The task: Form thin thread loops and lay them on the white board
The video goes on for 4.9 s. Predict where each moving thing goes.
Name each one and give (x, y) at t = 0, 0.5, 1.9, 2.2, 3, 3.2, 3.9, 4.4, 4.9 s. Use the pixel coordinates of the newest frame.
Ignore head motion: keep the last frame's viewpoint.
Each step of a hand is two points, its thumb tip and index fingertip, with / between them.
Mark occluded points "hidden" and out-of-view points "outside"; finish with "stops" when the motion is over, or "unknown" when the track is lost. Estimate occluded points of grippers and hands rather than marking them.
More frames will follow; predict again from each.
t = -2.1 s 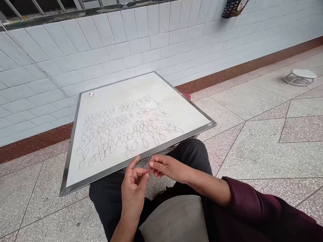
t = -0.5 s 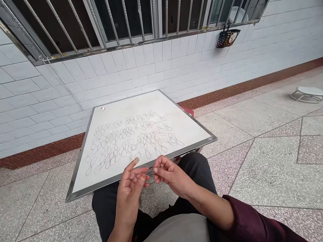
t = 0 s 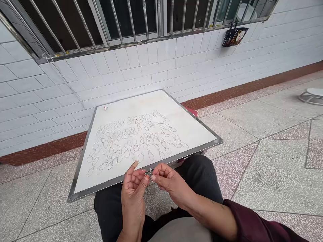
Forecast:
thin pale thread loop: (150, 175) (149, 172) (152, 169) (146, 169) (144, 172) (147, 174) (145, 181) (147, 187) (153, 176)
left hand: (146, 175)/(136, 163) (147, 173)/(139, 163) (144, 168)/(136, 160) (135, 165)/(126, 158) (141, 162)/(131, 152) (142, 163)/(130, 152) (142, 165)/(129, 154) (140, 167)/(127, 157) (149, 169)/(134, 157)
right hand: (151, 176)/(155, 177) (149, 172)/(152, 171) (155, 163)/(156, 166) (158, 164)/(159, 167) (145, 180)/(143, 181) (150, 180)/(148, 184) (150, 190)/(148, 195) (161, 206)/(158, 212) (152, 181)/(151, 173)

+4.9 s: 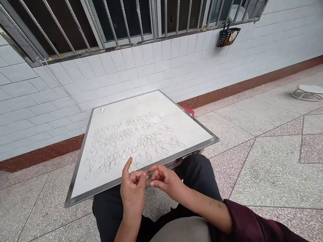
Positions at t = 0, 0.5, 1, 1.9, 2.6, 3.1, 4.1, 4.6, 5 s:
thin pale thread loop: (149, 177) (152, 173) (154, 175) (154, 174) (154, 174) (154, 172) (151, 165) (158, 154) (157, 154)
left hand: (145, 170)/(130, 159) (153, 174)/(141, 158) (155, 173)/(144, 160) (155, 173)/(144, 161) (155, 172)/(143, 159) (153, 171)/(143, 160) (149, 156)/(139, 150) (158, 145)/(149, 139) (155, 145)/(152, 141)
right hand: (148, 182)/(148, 174) (152, 167)/(149, 173) (152, 174)/(151, 173) (152, 170)/(152, 172) (152, 169)/(153, 173) (153, 164)/(151, 173) (152, 174)/(154, 169) (161, 160)/(160, 160) (162, 160)/(161, 160)

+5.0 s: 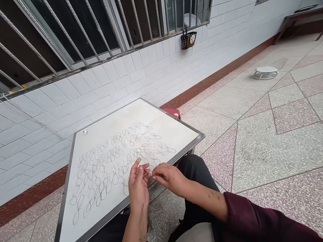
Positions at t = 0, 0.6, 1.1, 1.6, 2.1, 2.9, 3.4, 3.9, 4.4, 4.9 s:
thin pale thread loop: (147, 172) (148, 179) (148, 182) (150, 182) (149, 181) (150, 191) (148, 185) (153, 193) (150, 189) (147, 191)
left hand: (142, 165)/(140, 159) (141, 173)/(137, 165) (146, 179)/(138, 167) (150, 182)/(145, 168) (149, 184)/(138, 171) (146, 182)/(136, 176) (146, 183)/(136, 177) (150, 183)/(141, 174) (149, 185)/(140, 175) (144, 183)/(135, 175)
right hand: (154, 177)/(153, 178) (154, 180)/(153, 182) (149, 179)/(148, 172) (148, 181)/(150, 170) (146, 175)/(150, 175) (144, 173)/(148, 179) (143, 178)/(145, 181) (145, 179)/(147, 182) (145, 179)/(146, 184) (146, 183)/(146, 178)

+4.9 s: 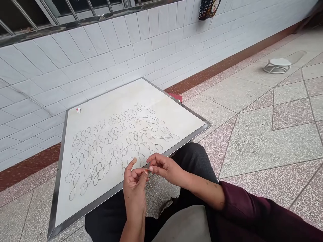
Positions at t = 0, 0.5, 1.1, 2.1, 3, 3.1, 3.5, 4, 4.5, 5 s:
thin pale thread loop: (149, 177) (150, 175) (150, 169) (149, 171) (150, 175) stops
left hand: (146, 168)/(135, 159) (147, 171)/(139, 162) (148, 169)/(142, 162) (150, 170)/(145, 164) (149, 171)/(144, 165) (148, 170)/(144, 165) (148, 171)/(143, 165) (150, 171)/(145, 165) (151, 171)/(147, 166) (148, 170)/(144, 164)
right hand: (148, 169)/(147, 163) (148, 172)/(149, 170) (151, 170)/(146, 166) (149, 169)/(145, 168) (153, 178)/(150, 175) (153, 177)/(150, 176) (152, 177)/(152, 180) (155, 177)/(151, 177) (155, 179)/(151, 171) (154, 175)/(152, 175)

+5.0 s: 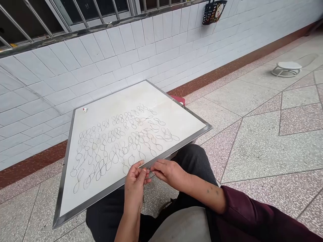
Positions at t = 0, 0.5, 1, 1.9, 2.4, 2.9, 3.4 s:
thin pale thread loop: (149, 171) (147, 172) (146, 174) (153, 175) (147, 177) (153, 172) (156, 168)
left hand: (148, 166)/(144, 162) (146, 167)/(140, 162) (141, 167)/(134, 161) (139, 170)/(131, 162) (141, 169)/(133, 162) (147, 165)/(141, 159) (151, 162)/(144, 156)
right hand: (153, 172)/(152, 172) (154, 175)/(148, 176) (155, 177)/(152, 178) (170, 176)/(168, 177) (157, 180)/(156, 184) (163, 175)/(159, 174) (165, 171)/(161, 171)

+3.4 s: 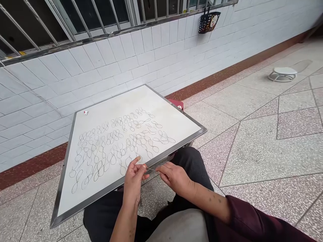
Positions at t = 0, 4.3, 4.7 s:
thin pale thread loop: (151, 169) (158, 110) (158, 110)
thin pale thread: hidden (172, 133) (165, 136)
right hand: (160, 172)/(156, 172) (176, 135)/(175, 136) (169, 138)/(166, 138)

